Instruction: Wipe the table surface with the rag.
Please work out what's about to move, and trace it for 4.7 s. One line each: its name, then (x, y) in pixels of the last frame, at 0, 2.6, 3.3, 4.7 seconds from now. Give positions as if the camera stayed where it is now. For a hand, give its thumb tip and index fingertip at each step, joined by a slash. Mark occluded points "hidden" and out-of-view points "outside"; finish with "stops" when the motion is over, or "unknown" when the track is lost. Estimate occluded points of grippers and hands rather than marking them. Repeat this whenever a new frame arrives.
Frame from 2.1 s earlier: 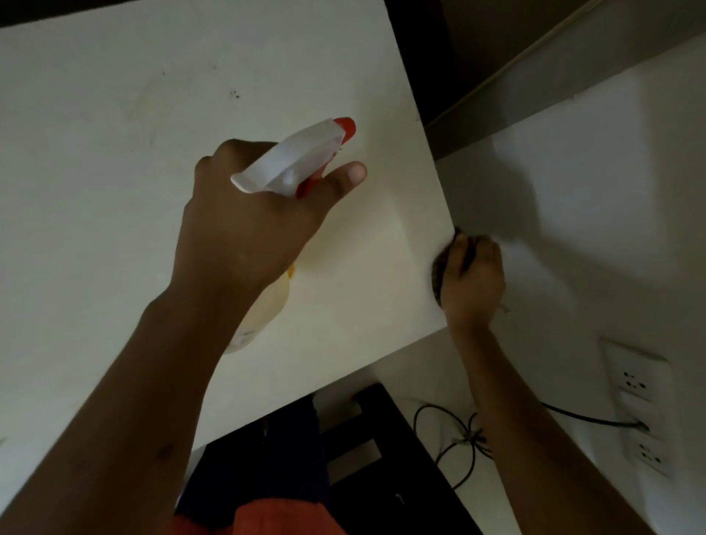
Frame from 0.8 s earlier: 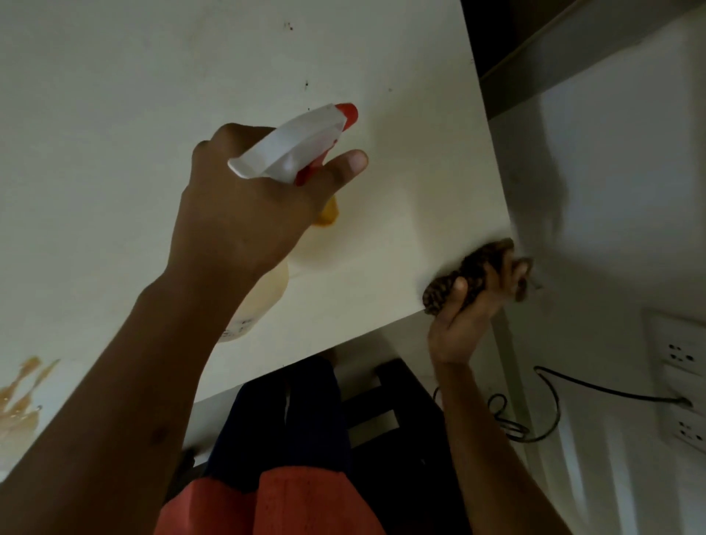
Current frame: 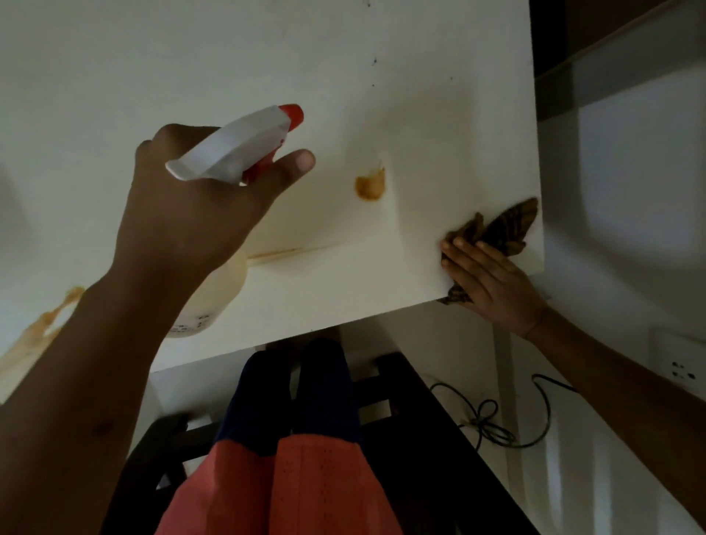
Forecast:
white spray bottle with red nozzle: (227, 168) outside outside outside
brown checkered rag: (488, 243) outside outside (34, 359)
left hand: (306, 138)/(289, 95) outside outside outside
right hand: (453, 274)/(446, 247) outside outside (5, 416)/(5, 419)

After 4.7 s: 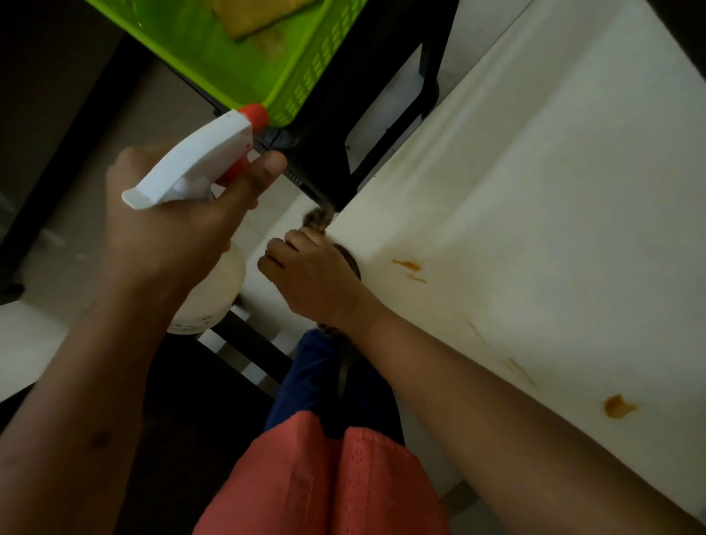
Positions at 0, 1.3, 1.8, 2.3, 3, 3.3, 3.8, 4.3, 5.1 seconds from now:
white spray bottle with red nozzle: (194, 185) hidden hidden (331, 153) (329, 149) (300, 179) (238, 232) (303, 210) (344, 189)
brown checkered rag: (331, 256) hidden (357, 253) (539, 9) (480, 118) (371, 231) (357, 280) (528, 92) (526, 184)

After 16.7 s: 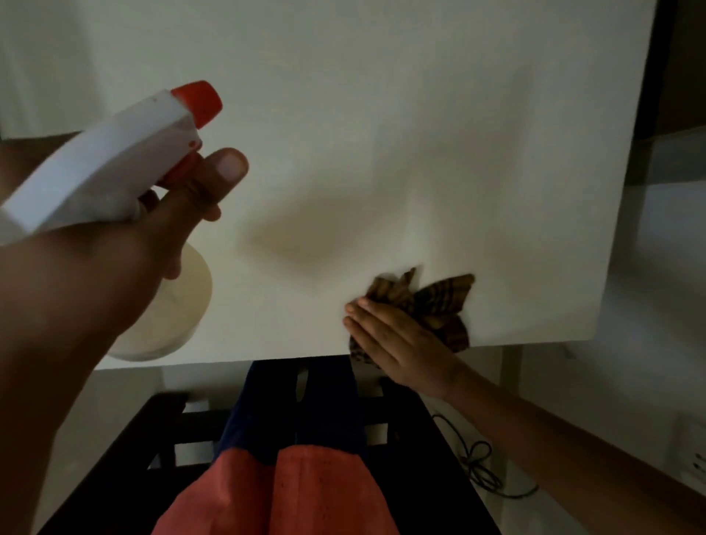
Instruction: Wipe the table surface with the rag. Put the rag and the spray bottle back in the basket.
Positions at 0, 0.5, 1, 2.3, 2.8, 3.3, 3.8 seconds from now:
brown checkered rag: (415, 309) (293, 307) (114, 304) hidden hidden outside outside

